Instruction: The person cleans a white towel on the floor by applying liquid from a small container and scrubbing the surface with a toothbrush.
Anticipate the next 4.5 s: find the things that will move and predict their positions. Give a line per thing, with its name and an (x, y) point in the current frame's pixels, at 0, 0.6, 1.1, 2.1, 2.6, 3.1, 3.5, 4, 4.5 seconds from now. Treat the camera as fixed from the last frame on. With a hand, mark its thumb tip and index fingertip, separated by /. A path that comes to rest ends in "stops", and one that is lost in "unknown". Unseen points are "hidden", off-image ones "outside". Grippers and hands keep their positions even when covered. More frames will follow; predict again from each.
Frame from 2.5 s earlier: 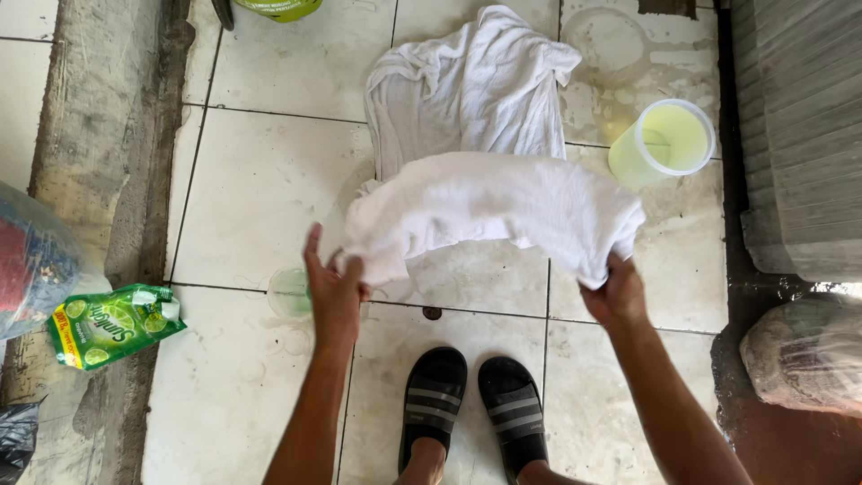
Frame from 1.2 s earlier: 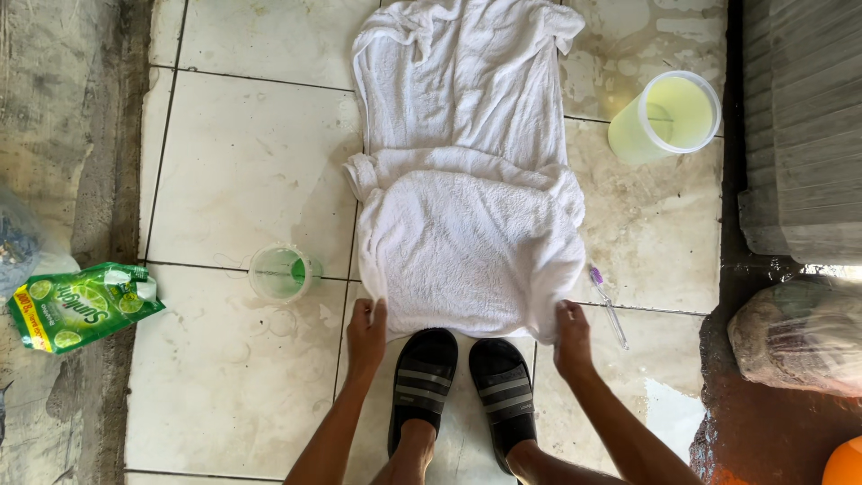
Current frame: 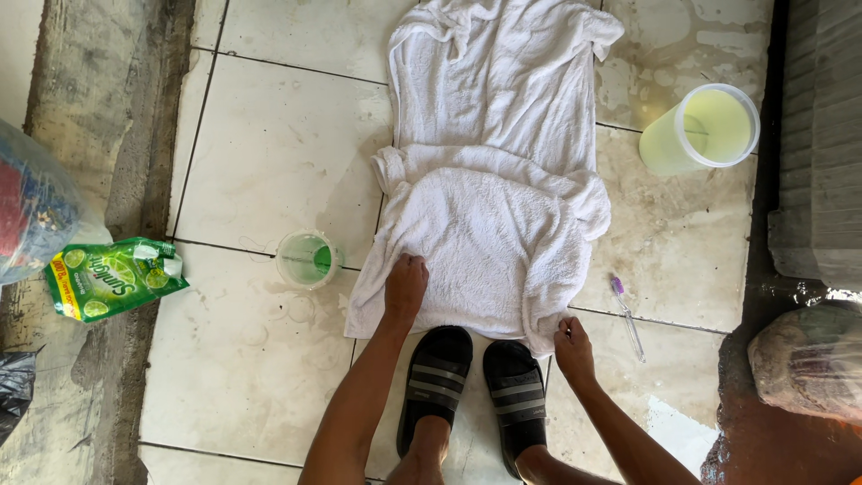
left hand: (422, 265)/(421, 262) (477, 309)/(476, 302) (500, 320)/(505, 329) (494, 344)/(487, 333) (452, 284)/(472, 289) (503, 365)/(490, 351) (525, 369)/(521, 351) (462, 310)/(463, 291) (409, 330)/(407, 326)
right hand: (560, 335)/(559, 332) (574, 307)/(564, 306) (509, 322)/(527, 294) (546, 329)/(563, 307) (494, 384)/(504, 387) (534, 278)/(530, 287) (580, 233)/(578, 231) (590, 286)/(591, 285) (515, 312)/(520, 292)

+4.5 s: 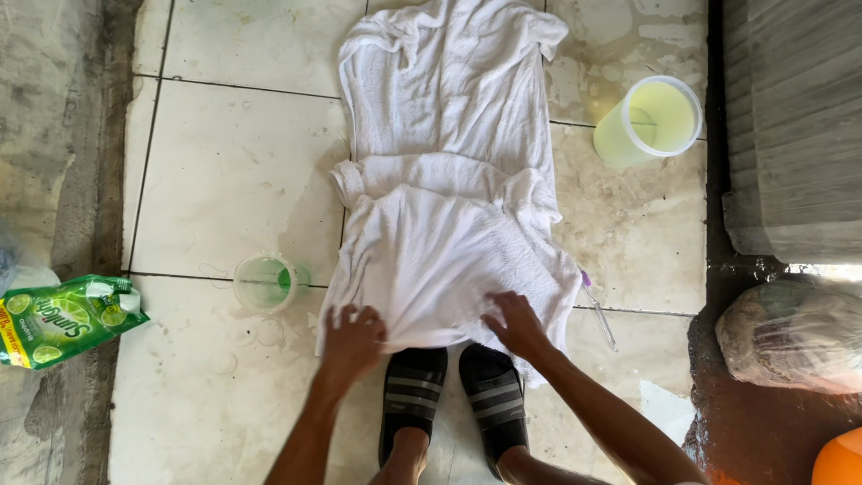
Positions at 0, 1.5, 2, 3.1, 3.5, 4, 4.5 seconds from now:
left hand: (384, 341)/(382, 337) (411, 321)/(394, 325) (383, 274)/(364, 260) (378, 307)/(345, 284) (368, 334)/(346, 344) (341, 300)/(333, 294) (411, 320)/(404, 309)
right hand: (488, 314)/(493, 293) (508, 325)/(522, 326) (496, 313)/(505, 303) (507, 282)/(512, 275) (520, 278)/(526, 272) (516, 284)/(522, 275) (513, 281)/(519, 274)

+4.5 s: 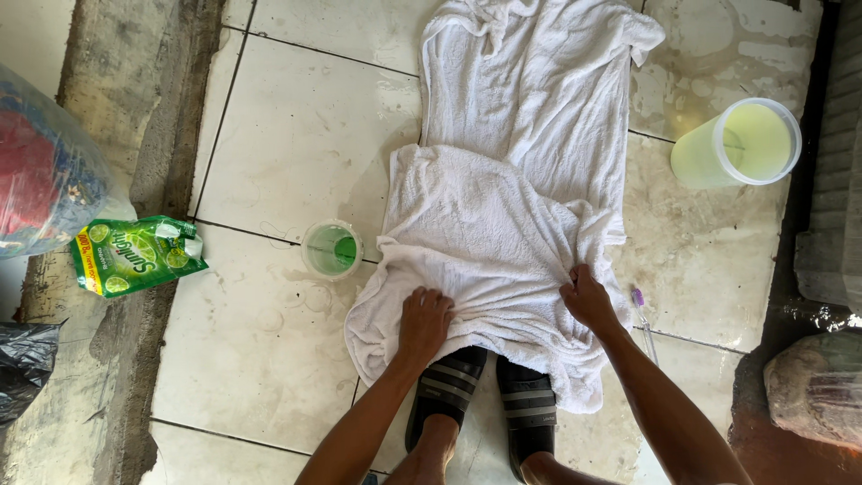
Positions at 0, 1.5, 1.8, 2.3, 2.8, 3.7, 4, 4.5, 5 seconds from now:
left hand: (455, 312)/(449, 300) (456, 283)/(450, 294) (458, 283)/(454, 293) (481, 314)/(472, 321) (479, 317)/(464, 338) (463, 291)/(462, 292) (423, 281)/(411, 260) (413, 297)/(399, 288) (404, 241)/(404, 236)
right hand: (564, 288)/(570, 281) (561, 350)/(571, 358) (554, 282)/(563, 277) (586, 336)/(603, 330) (554, 303)/(561, 290) (554, 319)/(560, 320) (514, 322)/(514, 308) (549, 305)/(549, 298) (526, 337)/(528, 333)

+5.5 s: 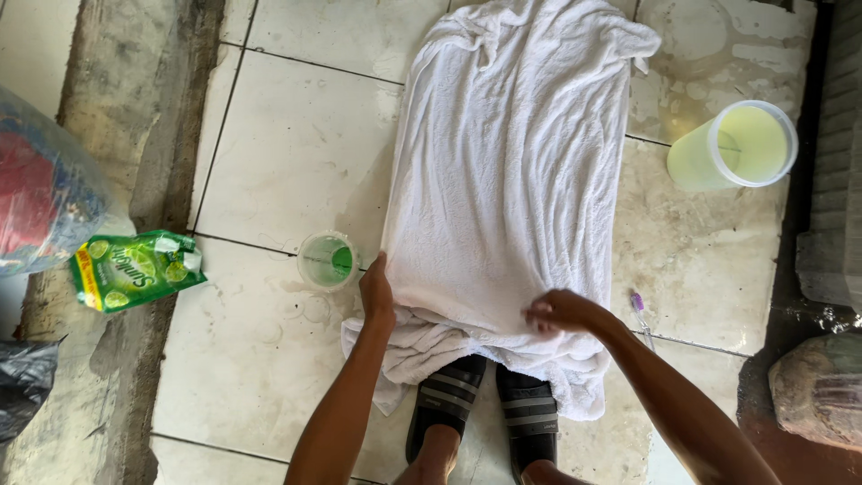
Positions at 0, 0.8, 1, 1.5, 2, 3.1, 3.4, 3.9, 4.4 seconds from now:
white towel: (504, 202) (500, 201) (505, 200) (504, 201) (504, 197) (514, 200) (513, 200) (518, 199) (521, 202)
left hand: (381, 253)/(388, 257) (384, 272)/(392, 273) (381, 272)/(388, 273) (432, 279)/(422, 254) (452, 289)/(456, 282) (410, 282)/(403, 280) (474, 286)/(466, 272) (494, 304)/(464, 291) (493, 250)/(473, 243)
right hand: (519, 312)/(529, 319) (570, 278)/(576, 281) (567, 276)/(573, 279) (535, 279)/(543, 270) (548, 275)/(561, 260) (575, 275)/(589, 263) (583, 268)/(607, 266) (645, 255)/(642, 256) (644, 256)/(643, 254)

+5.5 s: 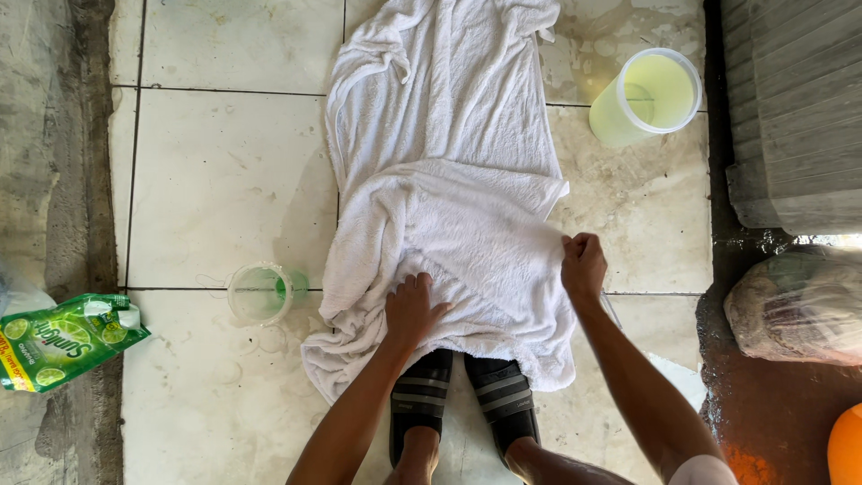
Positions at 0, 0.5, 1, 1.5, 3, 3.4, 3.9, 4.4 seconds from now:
white towel: (447, 193) (449, 194) (447, 181) (445, 177) (445, 166) (435, 168) (435, 166) (444, 182)
left hand: (450, 304)/(428, 286) (442, 312)/(431, 303) (428, 240)/(427, 239) (440, 329)/(434, 312) (416, 302)/(422, 276) (395, 285)/(401, 256) (402, 248)/(416, 246) (420, 326)/(416, 317)
right hand: (561, 242)/(567, 248) (499, 296)/(511, 282) (521, 212)/(524, 211) (497, 308)/(494, 296) (529, 271)/(516, 256) (555, 249)/(555, 238) (550, 248)/(545, 235) (470, 358)/(471, 351)

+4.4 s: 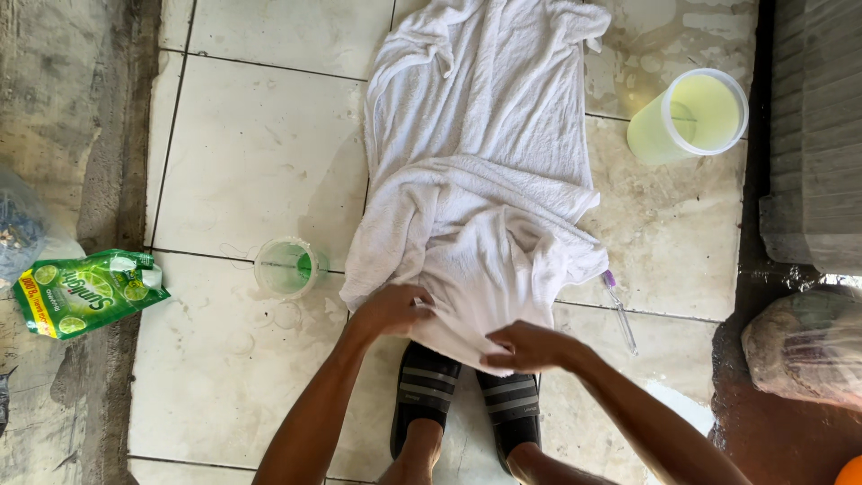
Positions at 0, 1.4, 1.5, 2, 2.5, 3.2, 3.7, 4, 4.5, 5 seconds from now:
left hand: (438, 316)/(433, 308) (416, 228)/(413, 228) (425, 235)/(423, 237) (422, 282)/(398, 278) (418, 272)/(396, 276) (364, 252)/(362, 247) (348, 233)/(335, 238) (375, 247)/(345, 236) (368, 220)/(394, 234) (369, 235)/(352, 235)
right hand: (485, 354)/(485, 347) (515, 256)/(522, 253) (513, 252)/(523, 242) (509, 309)/(518, 309) (519, 261)/(535, 250) (559, 304)/(572, 306) (499, 293)/(508, 294) (519, 324)/(539, 325) (509, 259)/(521, 251) (519, 245)/(534, 245)

